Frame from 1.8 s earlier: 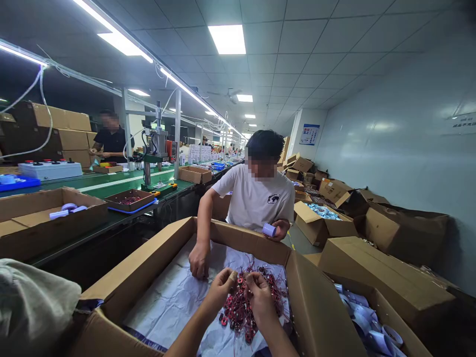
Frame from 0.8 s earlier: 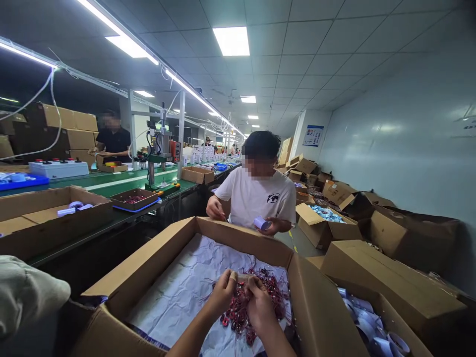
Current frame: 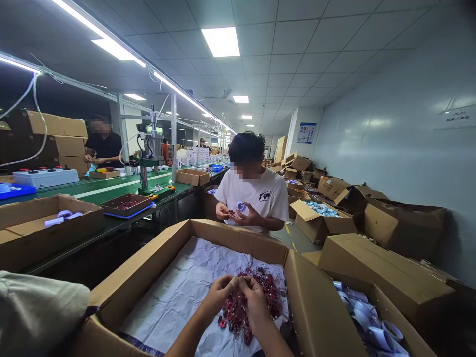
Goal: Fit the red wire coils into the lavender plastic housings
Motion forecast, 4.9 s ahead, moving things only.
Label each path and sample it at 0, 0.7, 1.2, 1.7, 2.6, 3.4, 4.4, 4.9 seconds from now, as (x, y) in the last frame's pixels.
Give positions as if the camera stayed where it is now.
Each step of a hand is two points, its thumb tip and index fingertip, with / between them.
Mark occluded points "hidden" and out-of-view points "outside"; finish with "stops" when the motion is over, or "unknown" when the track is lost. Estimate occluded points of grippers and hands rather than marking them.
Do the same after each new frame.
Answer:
red wire coil: (238, 281) (242, 280) (239, 281) (240, 282) (232, 288) (233, 289) (213, 289) hidden
white paper liner sheet: (187, 293) (187, 293) (187, 293) (187, 293) (187, 293) (187, 293) (187, 293) (199, 308)
left hand: (240, 278)/(237, 290) (238, 277)/(234, 289) (239, 280)/(234, 292) (240, 280)/(232, 293) (238, 290)/(231, 280) (237, 291)/(229, 284) (211, 286)/(207, 279) (188, 284)/(182, 282)
right hand: (239, 279)/(240, 284) (247, 277)/(248, 278) (239, 276)/(237, 288) (243, 274)/(240, 287) (229, 295)/(234, 306) (236, 294)/(231, 301) (229, 291)/(231, 300) (232, 292)/(231, 300)

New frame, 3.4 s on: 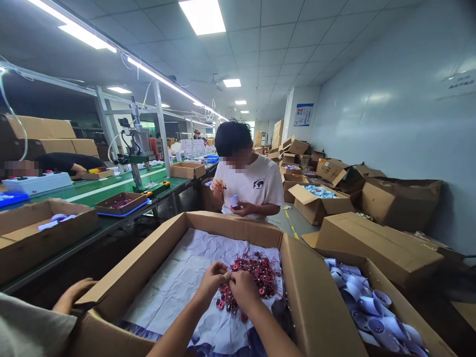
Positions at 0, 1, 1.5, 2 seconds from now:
red wire coil: (228, 275) (210, 277) hidden hidden
white paper liner sheet: (186, 280) (186, 280) (199, 293) (205, 284)
left hand: (231, 277)/(224, 271) (209, 274)/(205, 268) (186, 274)/(181, 272) (209, 254)/(209, 255)
right hand: (231, 279)/(227, 286) (224, 277)/(227, 285) (228, 278)/(227, 285) (232, 268)/(231, 275)

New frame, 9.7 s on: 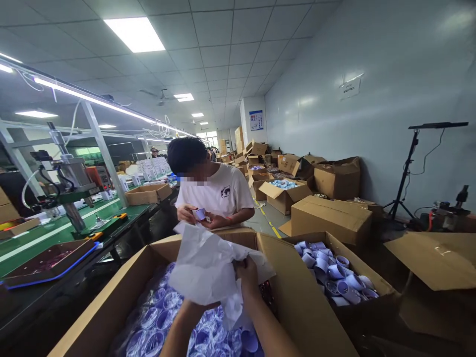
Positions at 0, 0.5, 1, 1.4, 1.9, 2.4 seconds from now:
white paper liner sheet: (213, 270) (196, 276) (207, 275) (219, 278) (208, 275) (212, 279)
right hand: (232, 260)/(231, 254) (213, 279)/(209, 272) (211, 289)/(213, 266) (225, 277)/(220, 269) (212, 290)/(205, 280) (224, 272)/(222, 265)

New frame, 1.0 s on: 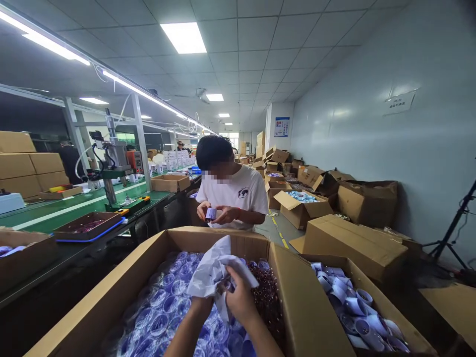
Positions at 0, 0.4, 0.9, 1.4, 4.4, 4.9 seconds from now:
white paper liner sheet: (217, 271) (229, 277) (218, 270) (221, 276) hidden hidden
left hand: (221, 280)/(217, 272) (228, 279)/(229, 271) (220, 273)/(224, 269) (219, 272)/(217, 271) (219, 255)/(229, 258) (240, 294)/(235, 299)
right hand: (220, 285)/(224, 263) (234, 277)/(230, 268) (221, 287)/(215, 275) (234, 272)/(232, 265) (240, 261)/(239, 276) outside

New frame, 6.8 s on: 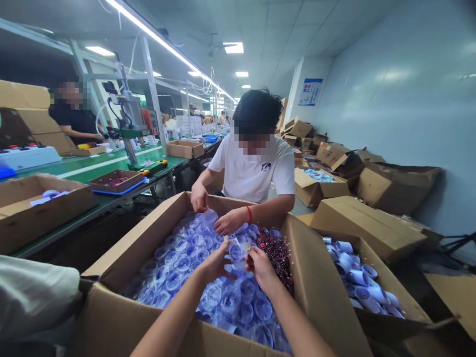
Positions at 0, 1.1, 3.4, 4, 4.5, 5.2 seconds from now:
clear plastic film: (231, 276) (219, 282) (224, 274) (227, 260) (222, 284) (224, 270)
left hand: (232, 240)/(239, 248) (232, 250)/(234, 252) (237, 244)/(229, 232) (227, 237)/(229, 249) (236, 253)/(226, 257) (214, 251)/(216, 247)
right hand: (244, 245)/(246, 253) (246, 247)/(242, 250) (236, 254)/(236, 259) (249, 245)/(242, 252) (249, 243)/(248, 246) unknown

